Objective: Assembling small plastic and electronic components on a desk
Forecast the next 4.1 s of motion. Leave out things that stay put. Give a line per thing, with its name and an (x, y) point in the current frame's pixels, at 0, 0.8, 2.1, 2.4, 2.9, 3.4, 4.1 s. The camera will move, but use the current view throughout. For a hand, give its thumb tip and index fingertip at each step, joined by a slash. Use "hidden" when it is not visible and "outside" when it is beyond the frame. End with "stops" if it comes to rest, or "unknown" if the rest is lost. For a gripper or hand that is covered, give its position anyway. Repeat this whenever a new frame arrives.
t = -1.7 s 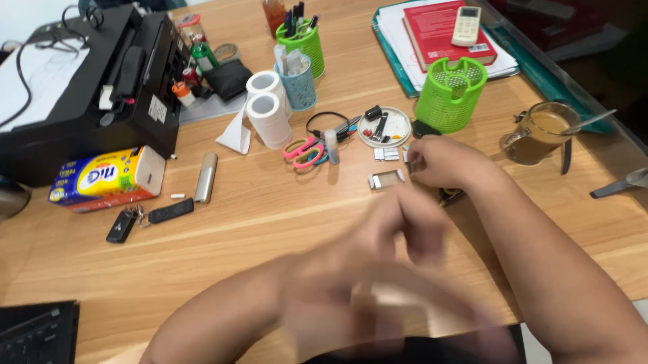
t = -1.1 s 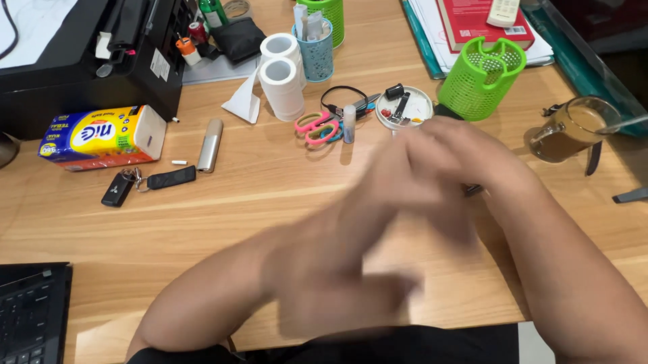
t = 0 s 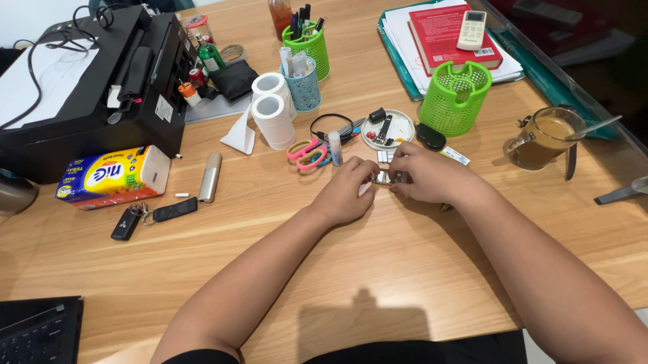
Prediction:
silver staple strip: (383, 177) (414, 158) (408, 159) (388, 177) stops
right hand: (395, 189)/(394, 179) (418, 169)/(409, 155) (408, 169)/(405, 153) (393, 184)/(391, 170) stops

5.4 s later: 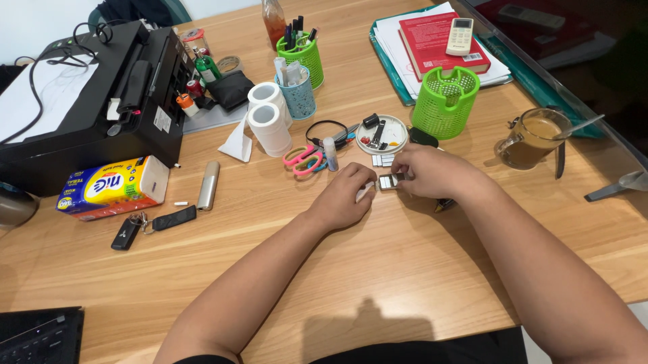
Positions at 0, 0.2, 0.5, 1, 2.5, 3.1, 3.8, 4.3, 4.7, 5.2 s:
silver staple strip: hidden hidden hidden hidden (411, 157) (409, 160) (393, 177) stops
right hand: (400, 186)/(396, 175) (399, 188)/(395, 176) (399, 185)/(396, 173) (400, 184)/(404, 183) (412, 166)/(406, 157) (411, 170)/(409, 156) (397, 186)/(393, 173) stops

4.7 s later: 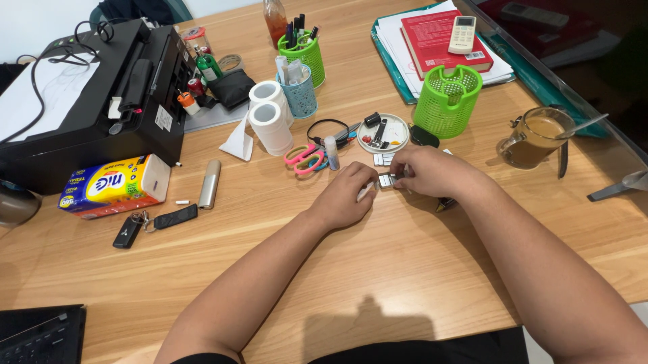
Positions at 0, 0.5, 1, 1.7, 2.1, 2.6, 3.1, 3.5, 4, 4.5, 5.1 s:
silver staple strip: hidden hidden hidden hidden hidden hidden hidden (391, 163) (398, 166) (406, 165) (400, 168)
left hand: (373, 194)/(378, 181) (373, 194)/(378, 181) (414, 245)/(411, 242) (390, 362)/(439, 353) (399, 213)/(393, 210) (375, 199)/(378, 179) (375, 199)/(376, 186) stops
right hand: (398, 186)/(396, 175) (400, 184)/(394, 174) (415, 160)/(403, 153) (408, 169)/(401, 155) (400, 182)/(396, 168) (400, 182)/(398, 170) (399, 184)/(405, 178) (405, 168)/(398, 164) (409, 169)/(396, 165) (411, 172)/(407, 162) (404, 177)/(403, 162)

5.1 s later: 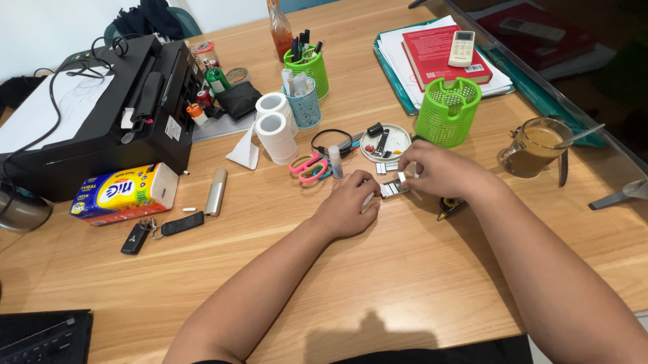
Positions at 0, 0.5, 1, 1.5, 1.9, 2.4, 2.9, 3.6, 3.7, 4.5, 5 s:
right hand: (406, 186)/(405, 171) (401, 193)/(399, 180) (408, 196)/(409, 187) (408, 192)/(406, 184) (424, 181)/(417, 170) (406, 179)/(403, 168) (409, 182)/(405, 173) (413, 185)/(413, 179) (413, 186)/(414, 180) (409, 175)/(405, 172) (409, 175)/(395, 169)

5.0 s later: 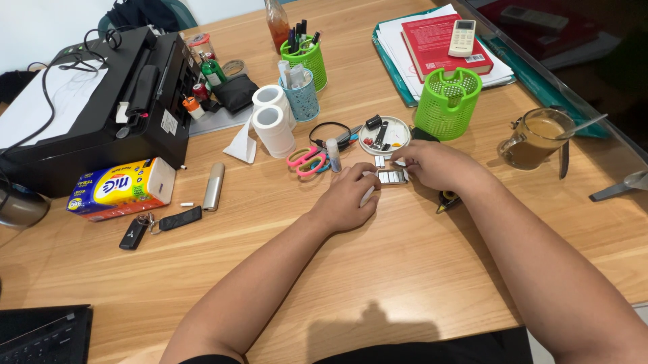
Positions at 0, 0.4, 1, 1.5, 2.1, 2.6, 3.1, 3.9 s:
silver staple strip: (401, 162) (406, 163) (409, 158) (401, 173) stops
right hand: (410, 167)/(395, 161) (414, 171)/(401, 163) (412, 167)/(405, 157) (406, 182)/(401, 168) (407, 183)/(405, 169) (410, 184)/(409, 172) (411, 182)/(409, 176) (413, 166)/(405, 155)

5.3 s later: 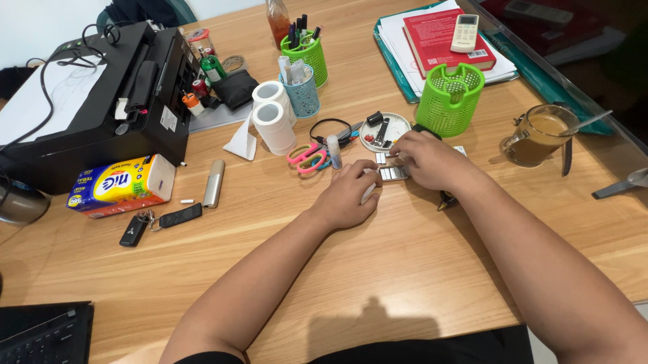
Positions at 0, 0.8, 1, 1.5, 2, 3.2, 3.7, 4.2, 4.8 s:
silver staple strip: (392, 155) (404, 160) (404, 158) (384, 175) (384, 174) hidden hidden hidden hidden
right hand: (406, 160)/(392, 156) (411, 163)/(398, 158) (411, 163)/(402, 154) (389, 177)/(384, 165) (389, 180)/(385, 167) (412, 166)/(403, 160) (410, 168)/(402, 163) (410, 164)/(405, 154) (407, 166)/(394, 154)

